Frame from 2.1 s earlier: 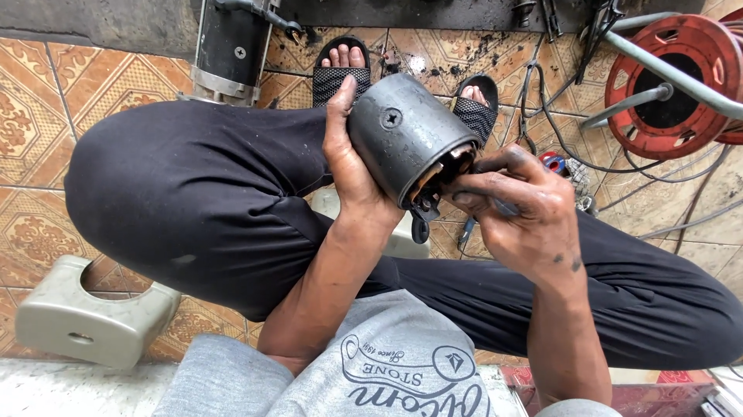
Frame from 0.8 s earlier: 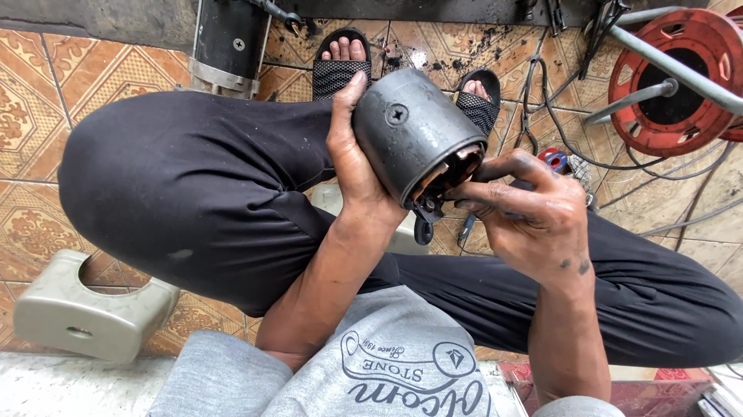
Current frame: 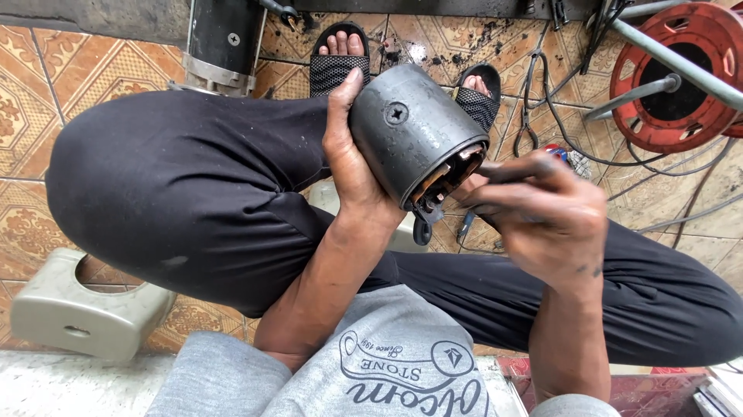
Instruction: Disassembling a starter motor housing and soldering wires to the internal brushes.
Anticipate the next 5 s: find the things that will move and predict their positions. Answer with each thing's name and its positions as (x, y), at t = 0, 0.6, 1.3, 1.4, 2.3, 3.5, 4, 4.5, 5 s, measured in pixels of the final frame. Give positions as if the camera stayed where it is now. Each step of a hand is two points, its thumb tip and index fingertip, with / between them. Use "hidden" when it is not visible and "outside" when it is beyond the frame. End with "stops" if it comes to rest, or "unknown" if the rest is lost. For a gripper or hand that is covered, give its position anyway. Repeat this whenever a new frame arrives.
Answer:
black cylindrical starter motor housing: (416, 134) (409, 149) (406, 148) (405, 148) (397, 152) (390, 153) (394, 153) (404, 154) (399, 150)
small dark utility knife: (519, 195) (515, 218) (498, 213) (491, 216) (491, 218) (499, 218) (504, 221) (499, 219) (488, 226)
left hand: (347, 72)/(364, 48) (313, 106)/(349, 93) (311, 105)/(348, 95) (308, 105)/(347, 93) (289, 103)/(356, 52) (278, 112)/(331, 93) (282, 115)/(334, 100) (295, 113)/(344, 102) (293, 113)/(338, 101)
right hand: (492, 185)/(476, 189) (472, 206)/(486, 192) (460, 192)/(470, 187) (456, 194)/(468, 190) (465, 220)/(455, 206) (467, 218)/(455, 209) (470, 208)/(482, 200) (458, 199)/(476, 195) (450, 208)/(454, 208)

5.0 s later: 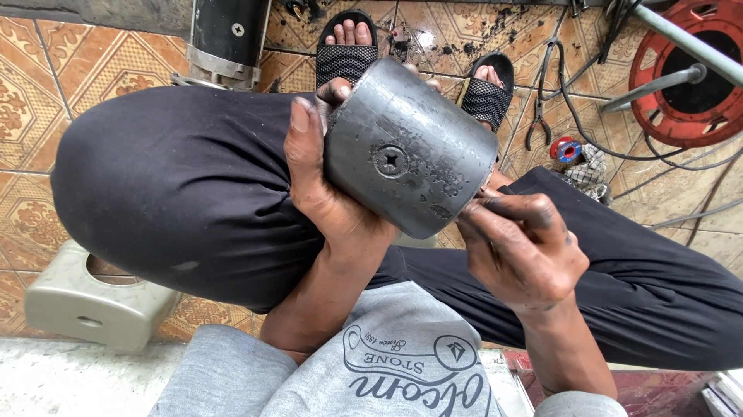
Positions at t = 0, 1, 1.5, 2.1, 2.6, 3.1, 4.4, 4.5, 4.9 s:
black cylindrical starter motor housing: (410, 148) (405, 146) (404, 147) (405, 147) (405, 144) (449, 127) (411, 240) (387, 238) (303, 304)
small dark utility knife: (502, 226) hidden hidden hidden hidden hidden (518, 220) (518, 234) (485, 380)
left hand: (298, 109)/(346, 96) (294, 108)/(341, 97) (292, 111)/(341, 98) (295, 111)/(340, 98) (296, 108)/(341, 98) (379, 94)/(433, 89) (334, 230)/(413, 224) (325, 243)/(399, 227) (280, 355)/(322, 275)
right hand: (462, 207)/(466, 207) (470, 209)/(462, 210) (461, 208)/(462, 212) (461, 210)/(459, 209) (465, 201)/(459, 205) (574, 155)/(569, 152) (522, 224)/(519, 221) (519, 243)/(511, 239) (504, 406)/(486, 371)

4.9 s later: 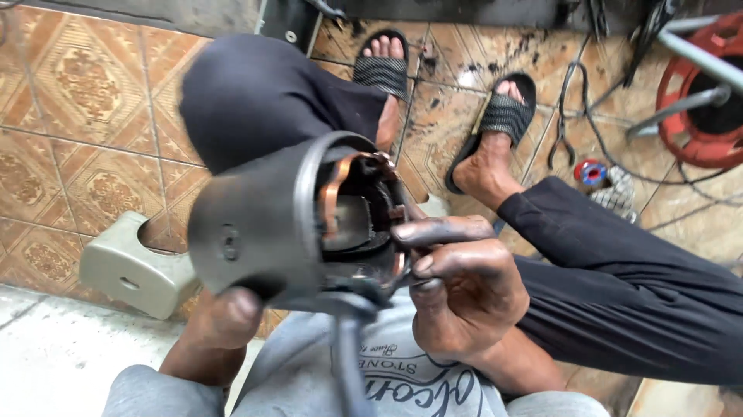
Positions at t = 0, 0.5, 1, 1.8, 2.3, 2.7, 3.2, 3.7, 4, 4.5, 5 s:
black cylindrical starter motor housing: (296, 224) (267, 180) (199, 150) (246, 81) (243, 68) (242, 70) (245, 81) (246, 72) (249, 74) (242, 69) (249, 84)
small dark utility knife: (423, 264) (403, 141) (464, 173) (478, 124) (459, 127) (455, 134) (455, 141) (446, 143) (450, 145) (444, 143) (455, 161)
left hand: (269, 255)/(316, 208) (226, 200)/(262, 153) (158, 134)/(205, 52) outside outside outside outside outside outside (186, 2)/outside (192, 15)/outside
right hand: (432, 278)/(429, 265) (383, 241)/(390, 242) (424, 170)/(431, 158) (417, 97)/(430, 90) (403, 106)/(412, 88) (403, 101)/(410, 79) (400, 101)/(406, 78) (397, 103)/(400, 80) (401, 111)/(404, 92) (395, 110)/(397, 88) (402, 134)/(414, 105)

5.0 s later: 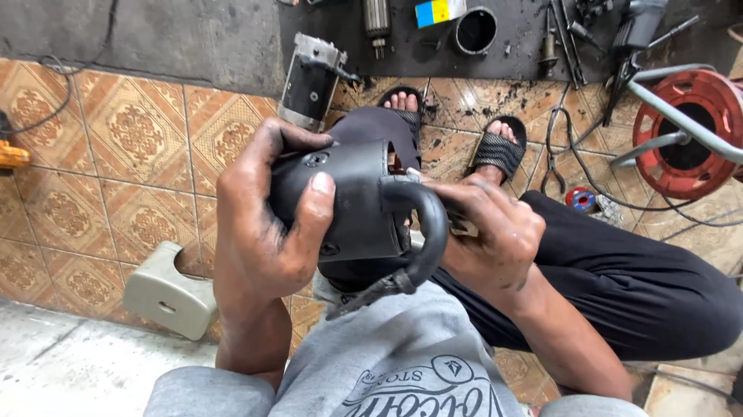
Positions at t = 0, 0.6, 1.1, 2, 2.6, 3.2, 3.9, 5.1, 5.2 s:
black cylindrical starter motor housing: (341, 200) (344, 203) (351, 202) (352, 290) (336, 204) (332, 202) stops
small dark utility knife: (459, 224) (459, 227) hidden hidden (449, 200) (448, 209) (443, 205) (443, 199) (444, 196)
left hand: (321, 177)/(326, 147) (324, 180)/(327, 152) (340, 189)/(333, 154) (355, 304)/(352, 244) (359, 200)/(360, 149) (346, 183)/(365, 147) (347, 189)/(374, 148) (362, 189)/(381, 151) (357, 188)/(381, 149)
right hand: (422, 205)/(429, 186) (423, 209)/(426, 187) (435, 197)/(440, 181) (437, 254)/(438, 246) (423, 197)/(425, 191) (406, 200)/(422, 199) (413, 215)/(402, 195) (410, 205)/(408, 186) (410, 198)/(410, 180)

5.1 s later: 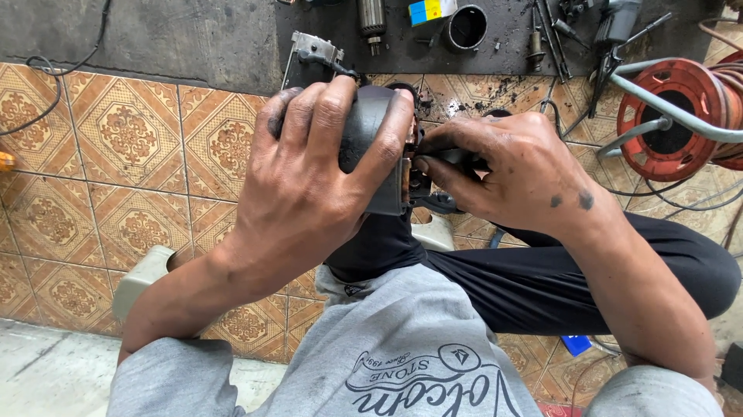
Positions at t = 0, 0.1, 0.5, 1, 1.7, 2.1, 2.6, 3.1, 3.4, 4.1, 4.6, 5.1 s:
left hand: (385, 138)/(404, 98) (381, 137)/(404, 97) (385, 139)/(400, 96) (385, 139)/(400, 97) (388, 142)/(400, 93) (386, 142)/(401, 94) (392, 141)/(405, 92) (390, 144)/(400, 93) (393, 146)/(402, 93) (378, 138)/(404, 93) (390, 142)/(405, 94) (403, 148)/(407, 89)

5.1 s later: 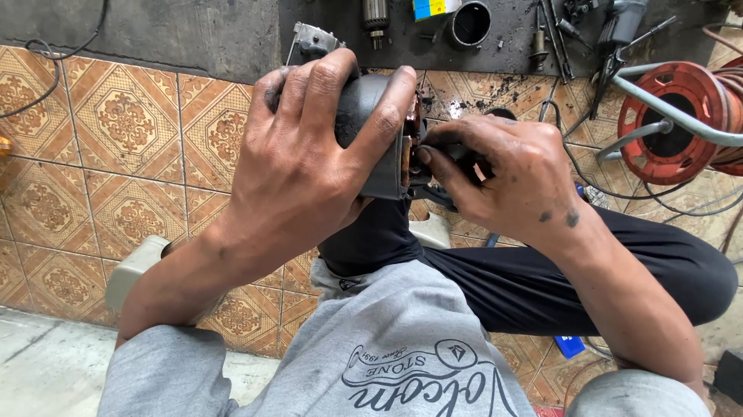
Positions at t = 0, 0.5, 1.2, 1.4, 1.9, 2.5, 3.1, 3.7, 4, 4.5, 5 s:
black cylindrical starter motor housing: (354, 134) (353, 137) (350, 135) (350, 138) (353, 137) (352, 137) (357, 137) (355, 139) (354, 138) (355, 147) (469, 174)
small dark utility knife: (457, 153) (460, 158) (463, 153) (471, 154) (470, 155) (468, 156) (463, 152) (463, 154) (465, 145) (596, 113) outside
left hand: (401, 133)/(407, 73) (403, 138)/(406, 76) (398, 135)/(404, 76) (399, 137)/(403, 75) (395, 131)/(407, 77) (405, 140)/(409, 79) (384, 123)/(413, 83) (377, 122)/(409, 85) (392, 130)/(408, 81) (412, 167)/(410, 91) (496, 170)/(528, 124)
right hand: (426, 154)/(427, 138) (421, 157)/(429, 141) (424, 148)/(430, 141) (426, 146)/(435, 137) (427, 147)/(436, 137) (426, 149)/(436, 139) (431, 155)/(431, 134) (428, 157)/(430, 138) (427, 149)/(430, 135) (534, 103)/(552, 92) outside

